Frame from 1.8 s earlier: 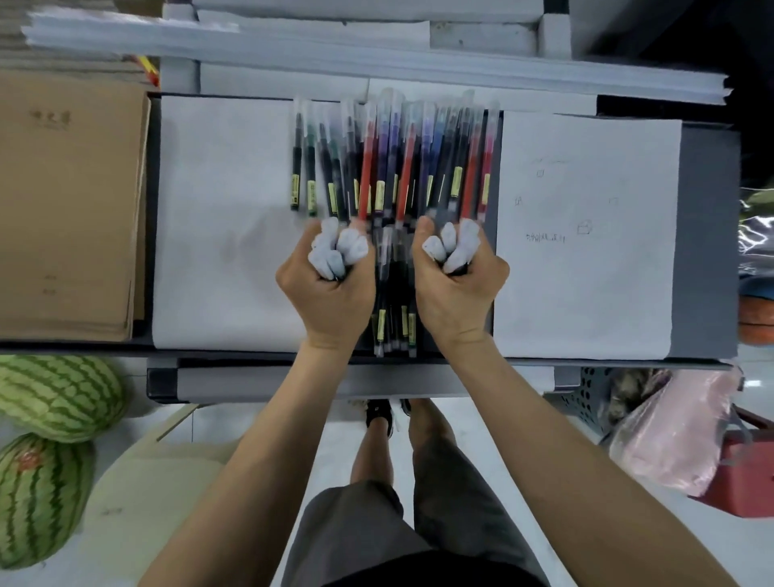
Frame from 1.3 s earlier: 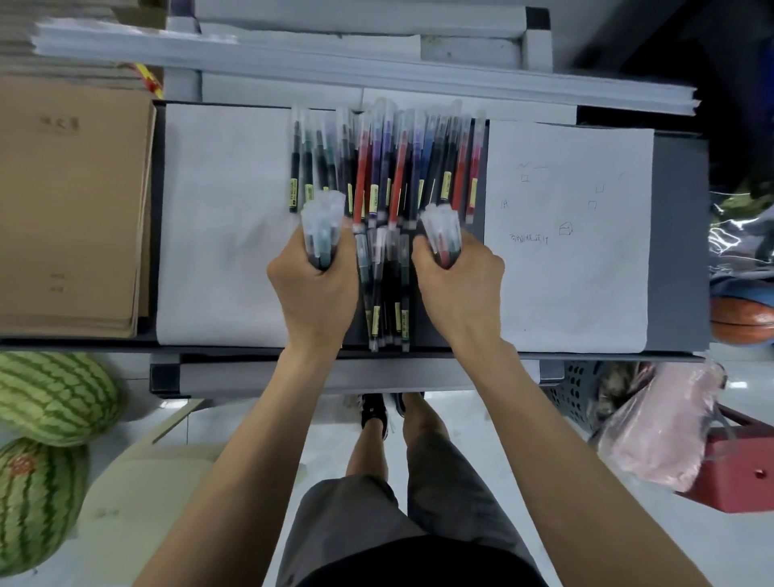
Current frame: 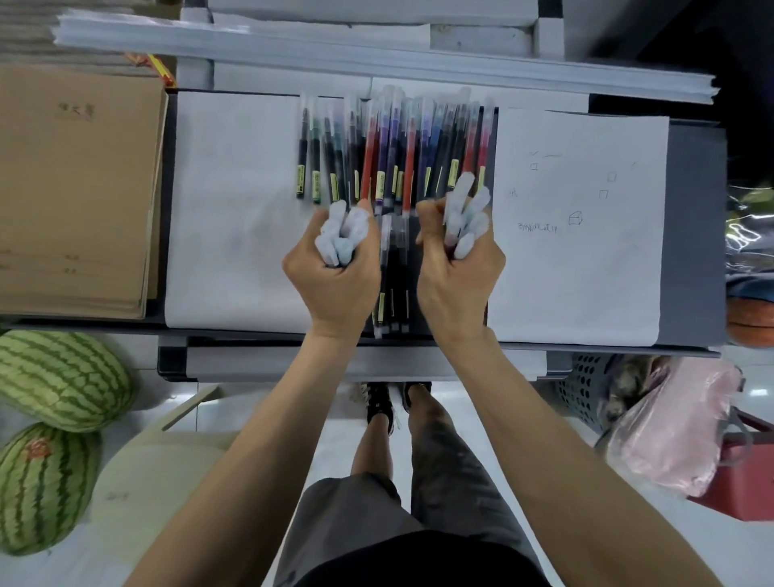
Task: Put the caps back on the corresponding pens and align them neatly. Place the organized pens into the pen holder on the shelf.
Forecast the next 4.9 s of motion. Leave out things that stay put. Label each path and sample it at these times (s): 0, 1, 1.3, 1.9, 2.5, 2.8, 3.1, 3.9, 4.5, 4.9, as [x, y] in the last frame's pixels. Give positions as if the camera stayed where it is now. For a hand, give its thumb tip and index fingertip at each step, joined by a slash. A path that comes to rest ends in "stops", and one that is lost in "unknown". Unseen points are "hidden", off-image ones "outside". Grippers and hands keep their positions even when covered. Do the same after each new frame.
bunch of green and black pens: [342, 237] [497, 202] outside outside outside outside outside outside outside outside
bunch of red and dark pens: [464, 223] [624, 256] outside outside outside outside outside outside outside outside
left hand: [359, 213]/[342, 270] [550, 202]/[503, 260] outside outside outside outside outside outside outside outside
right hand: [431, 205]/[438, 230] [573, 228]/[585, 294] outside outside outside outside outside outside outside outside

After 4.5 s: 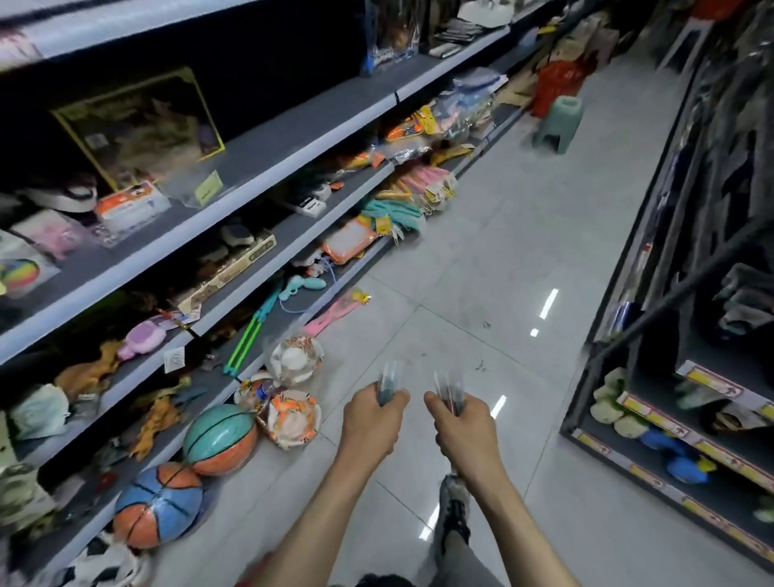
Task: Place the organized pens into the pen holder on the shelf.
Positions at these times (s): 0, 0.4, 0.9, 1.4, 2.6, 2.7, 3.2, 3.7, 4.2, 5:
bunch of green and black pens: [387, 387] [380, 291] [290, 224] [233, 198] [134, 166] [132, 163] [125, 150] [134, 155] [150, 166] [157, 162]
bunch of red and dark pens: [451, 397] [437, 280] [324, 210] [262, 173] [188, 126] [183, 129] [158, 119] [158, 129] [165, 137] [168, 145]
left hand: [402, 393]/[392, 407] [395, 292]/[393, 303] [304, 227]/[305, 234] [247, 200]/[252, 205] [140, 160]/[144, 168] [130, 157]/[137, 163] [116, 138]/[138, 150] [138, 151]/[149, 160] [158, 163]/[159, 168] [152, 158]/[143, 158]
right hand: [429, 395]/[446, 422] [418, 287]/[437, 298] [313, 222]/[320, 225] [253, 185]/[267, 188] [164, 130]/[177, 128] [159, 128]/[173, 127] [139, 125]/[144, 133] [144, 146]/[157, 135] [151, 143]/[167, 143] [160, 123]/[152, 123]

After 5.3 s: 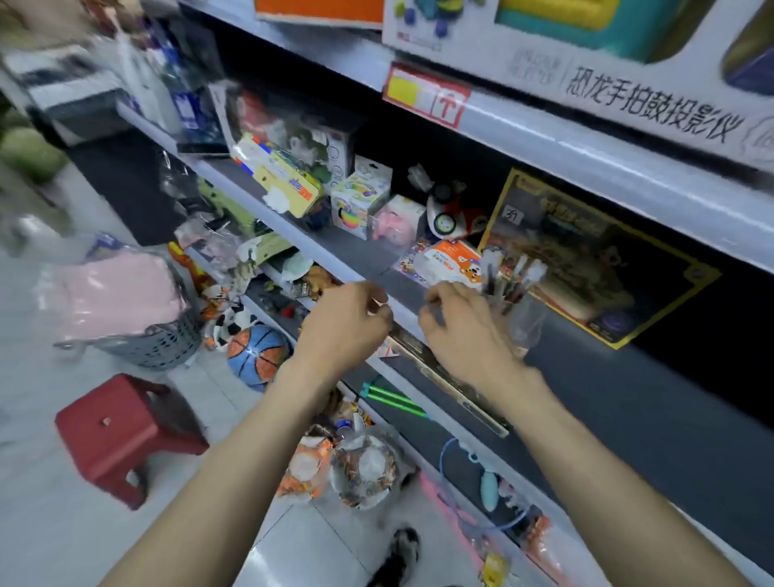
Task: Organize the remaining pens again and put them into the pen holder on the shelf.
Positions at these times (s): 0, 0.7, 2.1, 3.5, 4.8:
left hand: [387, 307]/[389, 306] outside outside outside outside
right hand: [426, 305]/[429, 298] [127, 546]/[162, 515] outside outside outside

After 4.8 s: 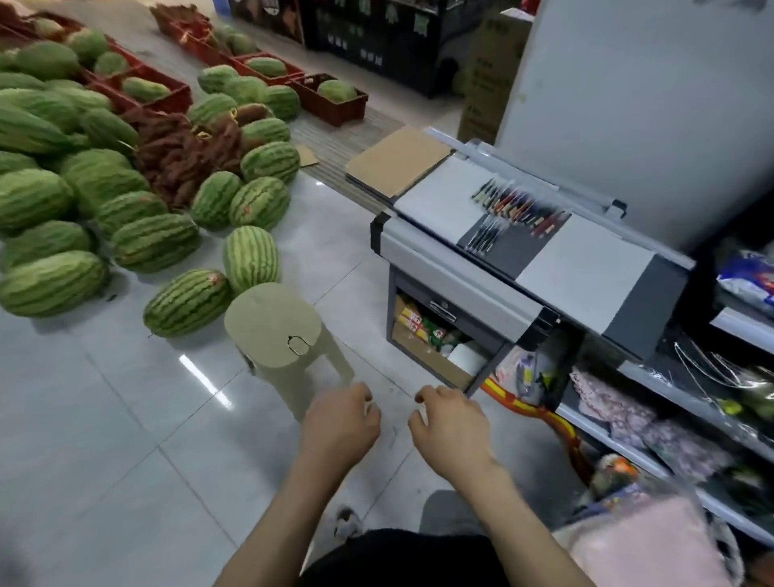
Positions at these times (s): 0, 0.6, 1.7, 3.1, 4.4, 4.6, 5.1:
bunch of mostly black pens: [485, 236] [485, 236] [495, 227] [491, 227] [466, 191] [471, 179] [482, 180]
left hand: [372, 396]/[370, 399] [448, 256]/[444, 267] [498, 242]/[486, 221] [485, 232]/[482, 223] [471, 191]/[468, 196] [481, 177]/[470, 185] [487, 186]/[476, 189]
right hand: [417, 406]/[418, 394] [481, 264]/[482, 266] [518, 235]/[521, 241] [535, 226]/[554, 224] [541, 214]/[541, 221] [533, 213]/[534, 222] [541, 209]/[536, 221]

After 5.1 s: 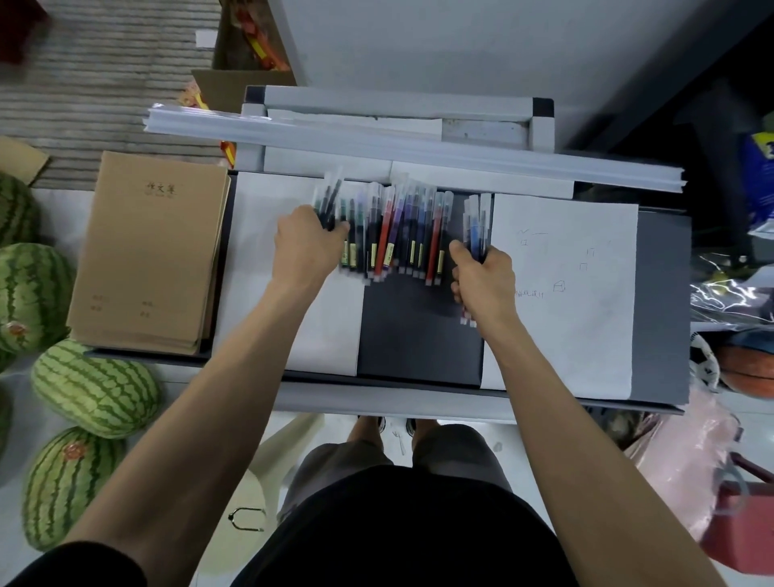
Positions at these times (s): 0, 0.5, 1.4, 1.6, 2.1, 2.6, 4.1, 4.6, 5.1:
bunch of mostly black pens: [325, 212] [322, 219] [338, 216] [343, 217] [323, 232] [335, 289] [333, 258] [363, 272] [383, 310]
bunch of blue and red pens: [476, 240] [462, 244] [457, 256] [451, 256] [438, 243] [393, 289] [445, 244] [460, 278] [447, 331]
left hand: [342, 224]/[326, 239] [334, 237]/[317, 256] [357, 236]/[328, 249] [349, 246]/[331, 253] [335, 245]/[319, 263] [343, 275]/[331, 291] [355, 270]/[341, 276] [381, 287]/[366, 302] [398, 305]/[389, 323]
right hand: [456, 240]/[457, 261] [440, 245]/[442, 265] [439, 253]/[438, 283] [435, 252]/[436, 282] [416, 229]/[427, 268] [377, 267]/[390, 297] [432, 260]/[446, 272] [448, 275]/[444, 282] [424, 309]/[441, 339]

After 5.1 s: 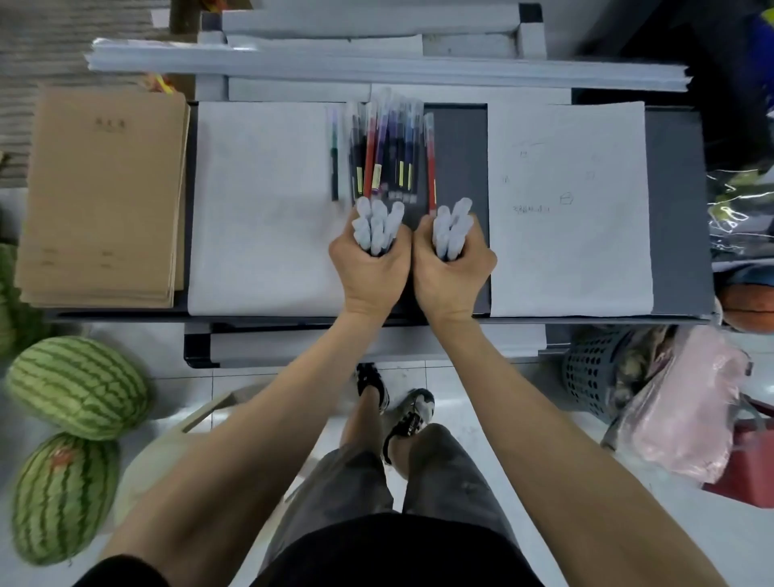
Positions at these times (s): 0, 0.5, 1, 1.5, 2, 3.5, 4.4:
bunch of mostly black pens: [376, 230] [384, 211] [571, 281] outside outside outside outside
bunch of blue and red pens: [451, 232] [480, 229] [708, 370] outside outside outside outside
left hand: [393, 219]/[385, 248] [406, 229]/[402, 237] [613, 323]/[591, 319] outside outside outside outside
right hand: [423, 221]/[445, 251] [445, 226]/[468, 268] [644, 346]/[650, 390] outside outside outside outside

